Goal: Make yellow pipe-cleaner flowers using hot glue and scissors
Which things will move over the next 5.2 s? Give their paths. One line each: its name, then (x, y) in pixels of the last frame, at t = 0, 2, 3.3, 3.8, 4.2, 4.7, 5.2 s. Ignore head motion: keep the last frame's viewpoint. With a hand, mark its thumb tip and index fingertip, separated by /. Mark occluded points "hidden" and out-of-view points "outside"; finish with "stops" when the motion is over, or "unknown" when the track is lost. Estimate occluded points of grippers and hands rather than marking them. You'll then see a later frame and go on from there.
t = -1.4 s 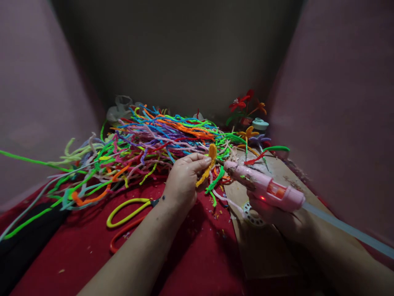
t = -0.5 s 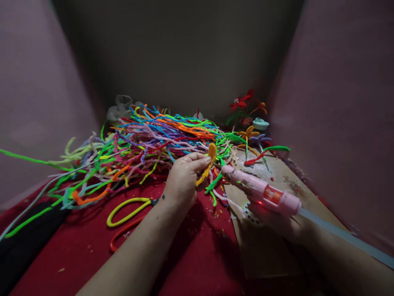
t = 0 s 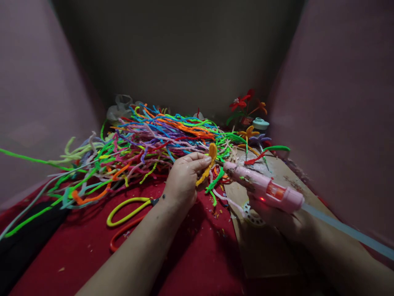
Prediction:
yellow pipe-cleaner petal: (212, 157) (204, 152) (208, 154) (212, 154) (216, 154) (219, 157) (219, 156)
yellow pipe-cleaner petal: hidden hidden hidden (250, 132) (233, 154) (236, 153) (239, 156)
left hand: (212, 161)/(209, 163) (207, 158)/(202, 157) (209, 158)/(205, 162) (215, 156)/(209, 162) (219, 156)/(214, 164) (223, 160)/(217, 167) (223, 161)/(218, 168)

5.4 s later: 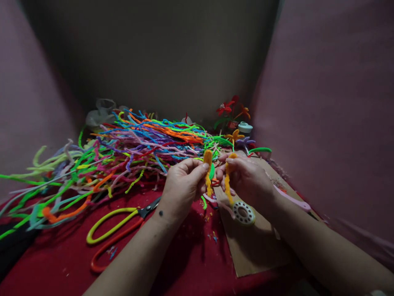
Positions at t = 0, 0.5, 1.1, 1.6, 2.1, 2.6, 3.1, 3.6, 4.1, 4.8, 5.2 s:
yellow pipe-cleaner petal: (229, 164) (220, 164) (220, 165) (220, 165) (219, 166) (218, 165) (218, 165) (215, 162) (215, 164) stops
left hand: (212, 165)/(207, 172) (212, 166)/(208, 174) (211, 169)/(208, 178) (211, 170)/(207, 179) (212, 170)/(207, 179) (212, 171)/(210, 178) (213, 171)/(211, 179) (212, 168)/(209, 175) (211, 166)/(205, 162) (205, 168)/(209, 166) (207, 168)/(210, 168)
right hand: (227, 165)/(222, 161) (219, 165)/(214, 165) (219, 167)/(222, 169) (218, 168)/(219, 168) (218, 169)/(219, 169) (217, 168)/(216, 168) (216, 169)/(215, 169) (213, 171)/(212, 168) (212, 174)/(215, 184) (214, 170)/(215, 182) (217, 172)/(222, 172)

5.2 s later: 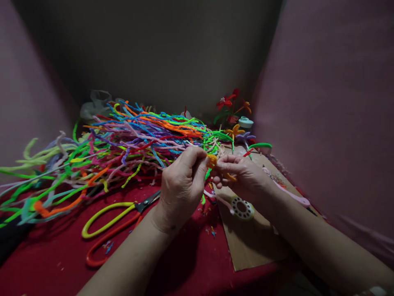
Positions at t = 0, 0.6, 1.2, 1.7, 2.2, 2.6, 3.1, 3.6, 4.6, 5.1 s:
yellow pipe-cleaner petal: (213, 160) (214, 162) (212, 162) (212, 161) (212, 161) (214, 151) stops
left hand: (206, 162)/(208, 162) (205, 164)/(209, 164) (203, 164)/(203, 164) (207, 162)/(204, 164) (206, 164)/(202, 156) (206, 159)/(198, 153) (200, 152)/(196, 150) (202, 155)/(202, 160) (206, 155)/(203, 148) (208, 155)/(204, 153)
right hand: (216, 166)/(222, 166) (218, 170)/(224, 169) (216, 172)/(221, 170) (216, 173)/(222, 170) (216, 170)/(222, 168) (230, 159)/(230, 163) (228, 159)/(231, 165) (226, 162)/(226, 170) (223, 161)/(226, 164) (223, 163)/(225, 166)

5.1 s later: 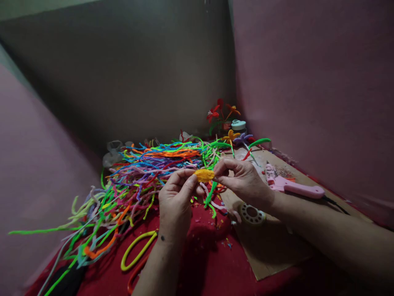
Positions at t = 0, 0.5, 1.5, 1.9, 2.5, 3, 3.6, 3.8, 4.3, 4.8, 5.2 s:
yellow pipe-cleaner petal: (205, 177) (205, 178) (205, 174) (206, 178) (206, 182) (206, 183) (206, 184) (206, 185) (206, 174) stops
yellow pipe-cleaner petal: (206, 173) (205, 174) (207, 171) (208, 175) (208, 180) (208, 181) (208, 181) (208, 181) (208, 171) stops
left hand: (198, 177)/(196, 174) (198, 178)/(194, 175) (198, 177)/(192, 170) (199, 178)/(197, 175) (199, 180)/(198, 180) (200, 180)/(198, 182) (199, 180)/(198, 183) (200, 181)/(199, 183) (194, 174)/(192, 175) (206, 180)/(205, 183) (206, 178)/(203, 184)
right hand: (216, 177)/(217, 181) (217, 178)/(216, 180) (216, 183)/(219, 174) (216, 188)/(218, 179) (216, 191)/(219, 185) (215, 192)/(215, 184) (213, 188)/(218, 185) (214, 189)/(218, 185) (214, 181)/(218, 177) (212, 184)/(217, 178) (214, 185)/(217, 176)

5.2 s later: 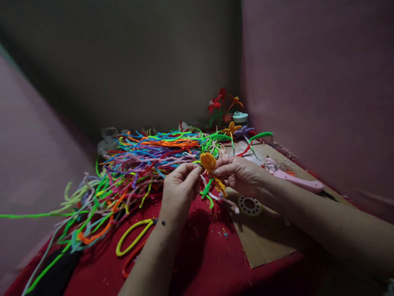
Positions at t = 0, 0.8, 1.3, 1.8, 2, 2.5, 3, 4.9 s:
pink hot glue gun: (280, 175) (280, 175) (280, 175) (280, 175) (280, 175) (280, 175) (280, 175) (291, 147)
yellow pipe-cleaner petal: (206, 163) (203, 163) (203, 162) (196, 161) (208, 162) (221, 168) (225, 171) (201, 161)
yellow pipe-cleaner petal: (210, 160) (207, 162) (206, 160) (199, 158) (212, 160) (224, 169) (228, 172) (205, 160)
left hand: (205, 168)/(201, 174) (209, 170)/(209, 175) (210, 170)/(213, 177) (207, 167)/(210, 170) (214, 171)/(217, 177) (222, 179)/(227, 181) (224, 177)/(226, 183) (209, 171)/(209, 178)
right hand: (213, 176)/(216, 167) (209, 178)/(212, 171) (209, 178)/(215, 178) (281, 166)/(279, 166) (276, 177)/(273, 174) (231, 168)/(225, 153) (233, 166)/(231, 169) (289, 161)/(278, 158)

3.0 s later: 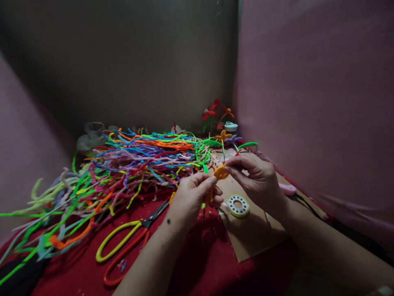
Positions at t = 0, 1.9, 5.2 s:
pink hot glue gun: (283, 188) (274, 154) (221, 160)
yellow pipe-cleaner petal: (220, 172) (199, 162) (179, 158)
yellow pipe-cleaner petal: (223, 173) (203, 161) (182, 156)
left hand: (219, 177)/(220, 183) (207, 170)/(205, 178) (188, 165)/(189, 171)
right hand: (228, 168)/(226, 169) (272, 166)/(263, 163) (216, 172)/(209, 160)

